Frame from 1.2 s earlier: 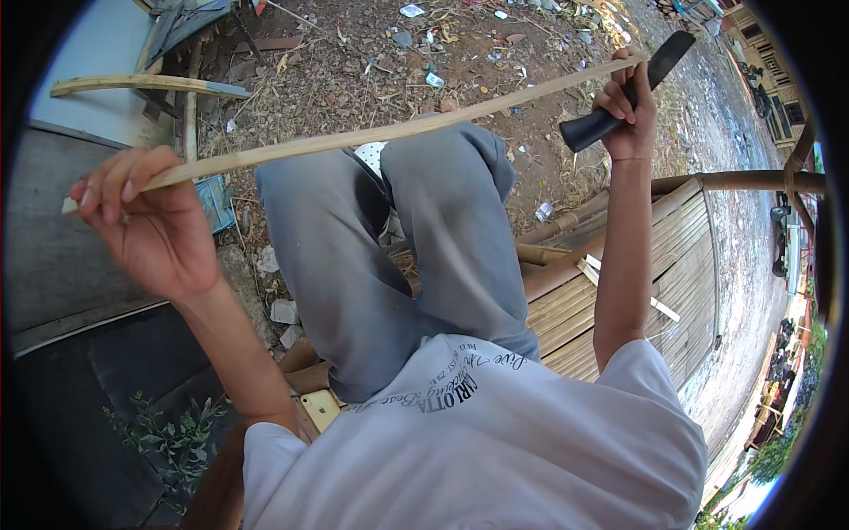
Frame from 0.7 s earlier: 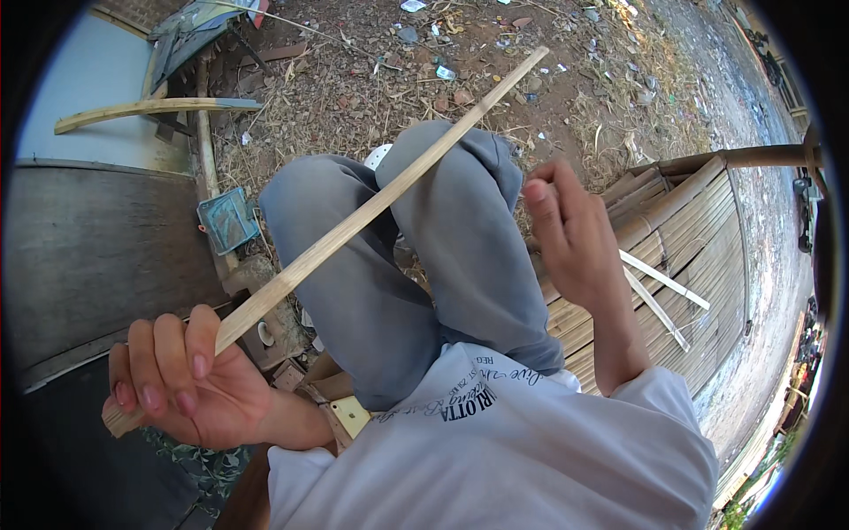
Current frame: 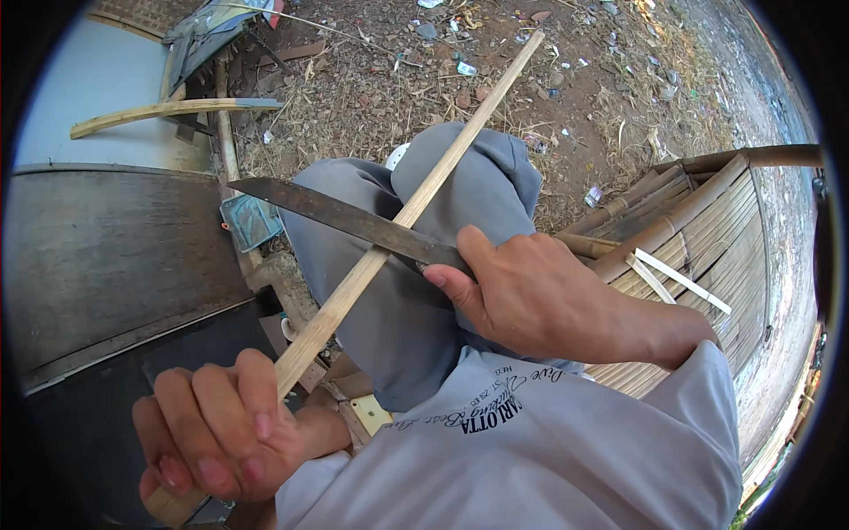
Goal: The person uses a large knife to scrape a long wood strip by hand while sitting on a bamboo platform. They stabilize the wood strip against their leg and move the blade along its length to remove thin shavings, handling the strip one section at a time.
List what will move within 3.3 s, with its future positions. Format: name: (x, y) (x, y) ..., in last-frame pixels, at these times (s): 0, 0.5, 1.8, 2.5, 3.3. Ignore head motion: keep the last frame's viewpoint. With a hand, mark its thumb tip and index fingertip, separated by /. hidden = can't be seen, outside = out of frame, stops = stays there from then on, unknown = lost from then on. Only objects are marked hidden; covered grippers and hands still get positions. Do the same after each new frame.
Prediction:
long pale wood strip: (387, 242) (392, 244) (513, 83) (503, 86) (483, 118)
large black-handled knife: (387, 235) (399, 244) (425, 237) (422, 250) (405, 258)
left hand: (154, 480)/(182, 476) (196, 484)/(220, 485) (455, 242)/(463, 259) (456, 255)/(458, 285) (455, 262)/(460, 294)
right hand: (436, 277)/(487, 269) (451, 262)/(509, 267) (502, 245)/(502, 212) (498, 234)/(502, 210) (460, 270)/(464, 144)

